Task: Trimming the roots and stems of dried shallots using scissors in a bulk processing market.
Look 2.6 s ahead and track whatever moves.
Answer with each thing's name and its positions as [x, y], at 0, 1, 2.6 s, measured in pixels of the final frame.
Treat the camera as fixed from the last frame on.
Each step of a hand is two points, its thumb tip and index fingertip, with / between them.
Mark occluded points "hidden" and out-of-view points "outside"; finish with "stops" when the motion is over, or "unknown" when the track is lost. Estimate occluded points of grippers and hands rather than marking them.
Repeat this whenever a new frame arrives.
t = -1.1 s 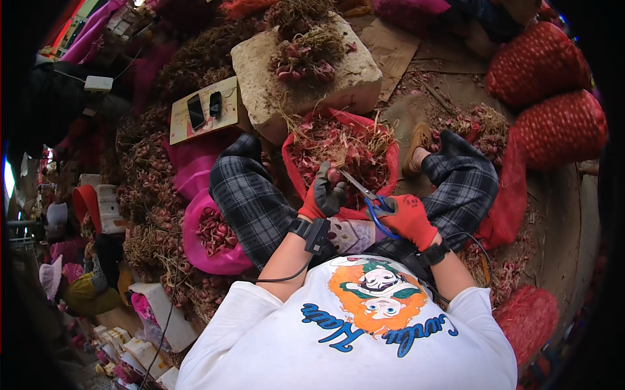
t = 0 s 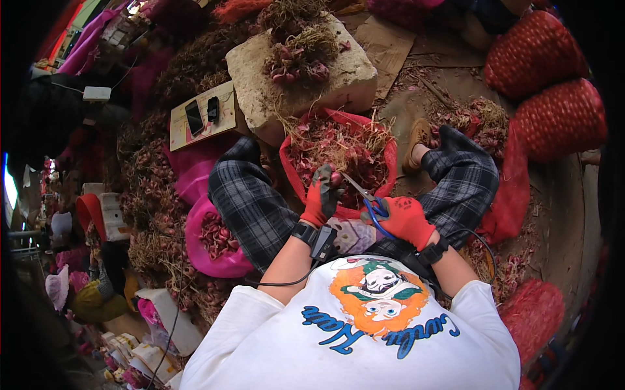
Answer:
right hand: [367, 220]/[384, 212] [365, 211]/[365, 216] [373, 216]/[388, 204]

